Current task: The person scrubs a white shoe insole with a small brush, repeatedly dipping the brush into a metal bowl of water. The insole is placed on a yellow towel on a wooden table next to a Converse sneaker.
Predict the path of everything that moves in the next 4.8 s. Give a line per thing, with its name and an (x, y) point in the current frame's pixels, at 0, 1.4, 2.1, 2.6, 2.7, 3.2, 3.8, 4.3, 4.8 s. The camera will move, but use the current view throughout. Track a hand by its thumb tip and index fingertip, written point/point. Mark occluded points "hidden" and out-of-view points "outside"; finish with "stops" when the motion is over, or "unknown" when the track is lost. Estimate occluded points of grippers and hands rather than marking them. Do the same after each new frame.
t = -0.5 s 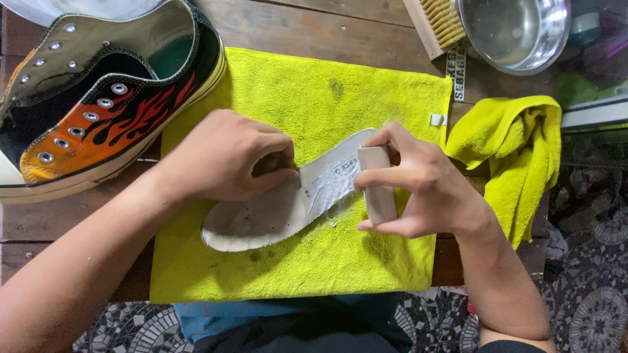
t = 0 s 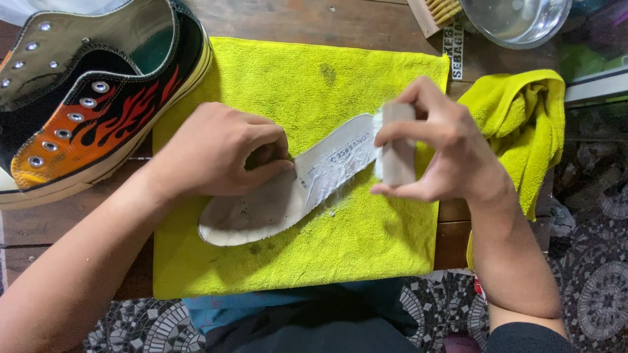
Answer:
small pale block scrub brush: (395, 144) (372, 163) (380, 145) (346, 177) (370, 138) (375, 159) (371, 132) (373, 155) (349, 158)
right hand: (370, 197)/(375, 145) (345, 210)/(350, 158) (350, 196)/(359, 145) (329, 217)/(333, 169) (342, 192)/(351, 140) (346, 201)/(358, 150) (340, 187)/(351, 134) (341, 196)/(357, 143) (323, 197)/(337, 145)

